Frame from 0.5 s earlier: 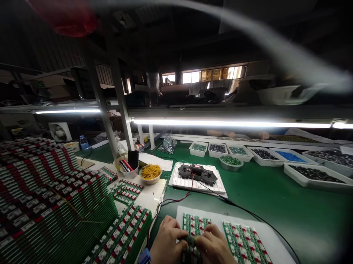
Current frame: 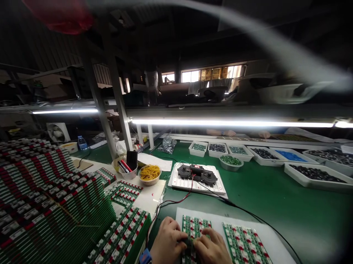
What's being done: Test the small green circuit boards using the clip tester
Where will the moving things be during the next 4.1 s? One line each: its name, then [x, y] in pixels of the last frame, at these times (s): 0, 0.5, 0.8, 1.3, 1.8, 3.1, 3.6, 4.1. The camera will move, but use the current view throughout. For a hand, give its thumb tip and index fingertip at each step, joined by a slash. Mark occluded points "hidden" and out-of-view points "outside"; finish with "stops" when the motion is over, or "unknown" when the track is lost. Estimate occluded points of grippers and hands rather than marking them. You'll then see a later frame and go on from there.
small wired test clip: [190, 243] [190, 242] [190, 235] [190, 234] [189, 232] [189, 225] [189, 218] [189, 219]
left hand: [184, 246]/[189, 242] [182, 243]/[186, 241] [184, 238]/[189, 236] [184, 235]/[189, 230] [186, 236]/[189, 230] [186, 228]/[189, 222] [184, 220]/[189, 215] [185, 220]/[189, 215]
right hand: [198, 242]/[195, 247] [197, 241]/[197, 248] [199, 237]/[196, 242] [199, 235]/[195, 239] [199, 233]/[194, 238] [199, 227]/[194, 231] [199, 219]/[195, 224] [197, 222]/[193, 224]

